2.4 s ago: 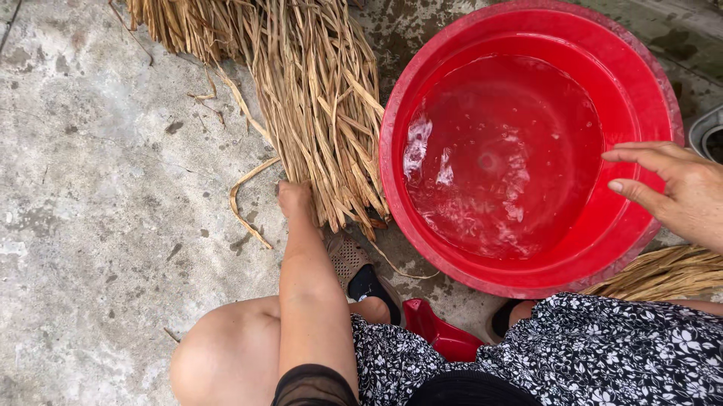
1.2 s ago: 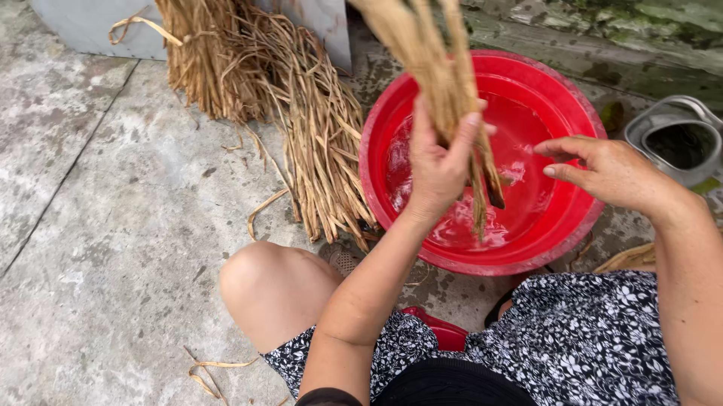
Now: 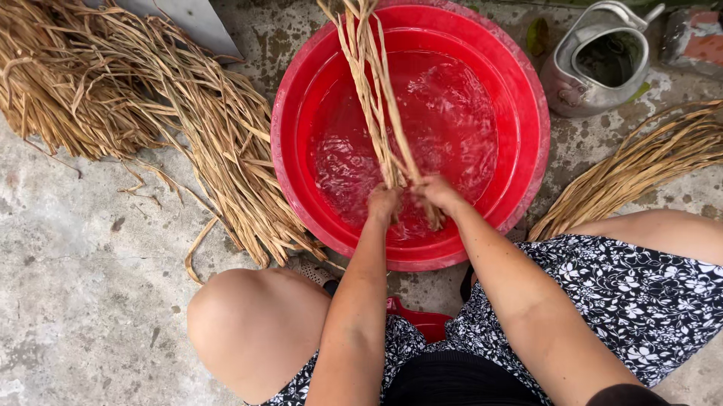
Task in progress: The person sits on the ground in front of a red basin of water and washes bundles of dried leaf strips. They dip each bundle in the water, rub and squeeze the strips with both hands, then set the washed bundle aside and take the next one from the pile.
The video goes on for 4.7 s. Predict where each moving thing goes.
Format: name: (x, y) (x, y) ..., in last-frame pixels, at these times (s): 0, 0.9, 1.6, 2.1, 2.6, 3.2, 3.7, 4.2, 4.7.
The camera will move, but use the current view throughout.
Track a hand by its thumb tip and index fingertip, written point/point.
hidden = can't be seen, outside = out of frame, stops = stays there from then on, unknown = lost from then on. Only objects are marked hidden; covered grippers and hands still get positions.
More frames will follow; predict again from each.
small bundle of dried leaf strips: (377, 107) (387, 122) (360, 128) (358, 126) (361, 131) (379, 127) (404, 134) (373, 133) (375, 128)
left hand: (402, 184)/(398, 179) (404, 174)/(404, 181) (379, 151)/(397, 161) (369, 145)/(397, 147) (375, 149)/(399, 150) (410, 152)/(408, 155) (444, 226)/(427, 207) (364, 145)/(388, 146) (369, 134)/(398, 132)
right hand: (409, 182)/(407, 182) (402, 170)/(397, 176) (379, 164)/(372, 151) (379, 154)/(374, 152) (391, 156)/(388, 142) (411, 158)/(415, 145) (411, 176)/(414, 175) (379, 162)/(373, 156) (389, 152)/(384, 136)

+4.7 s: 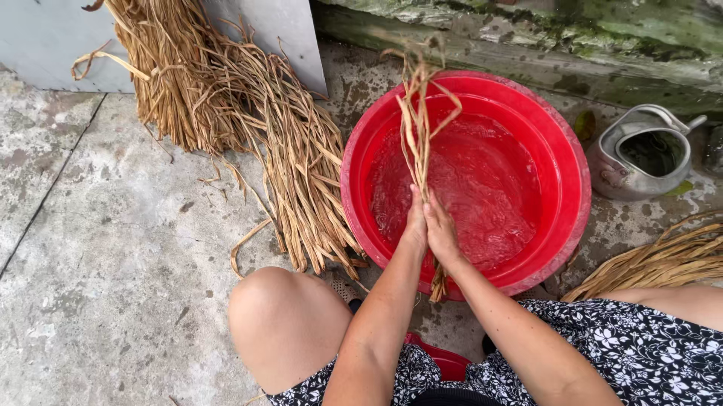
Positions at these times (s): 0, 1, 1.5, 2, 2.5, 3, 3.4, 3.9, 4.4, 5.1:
small bundle of dried leaf strips: (421, 178) (493, 227) (438, 198) (447, 184) (457, 184) (481, 187) (455, 206) (449, 168) (475, 193) (455, 153)
left hand: (415, 182)/(441, 187) (468, 233)/(460, 236) (421, 183)/(450, 191) (442, 178)/(466, 187) (461, 175)/(468, 184) (495, 192)/(487, 189) (491, 216)/(470, 212) (471, 159)/(468, 154) (514, 180)/(506, 182) (484, 144)/(479, 143)
right hand: (430, 202)/(428, 188) (476, 226)/(476, 225) (432, 198)/(428, 200) (453, 185)/(447, 176) (468, 168)/(451, 172) (515, 136)/(499, 134) (518, 153)/(498, 158) (547, 143)/(504, 147) (508, 134)/(498, 135) (532, 142)/(492, 145)

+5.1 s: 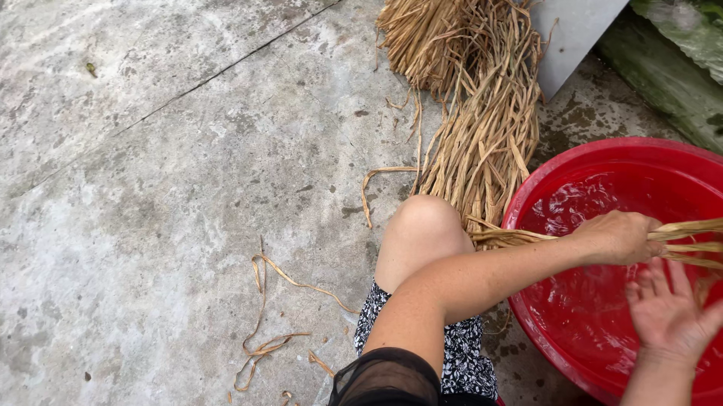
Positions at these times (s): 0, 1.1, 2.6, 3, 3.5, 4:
small bundle of dried leaf strips: (621, 238) (537, 222) (508, 231) (509, 219) (488, 207) (501, 205)
left hand: (667, 253)/(659, 248) (556, 238)/(536, 244) (519, 249)/(512, 248) (526, 236)/(521, 230) (515, 232)/(505, 232) (523, 217)/(519, 221)
right hand: outside/(669, 259) (614, 267)/(569, 239) (601, 296)/(579, 291) (568, 250)/(530, 238) (631, 319)/(608, 312) (563, 245)/(540, 248)

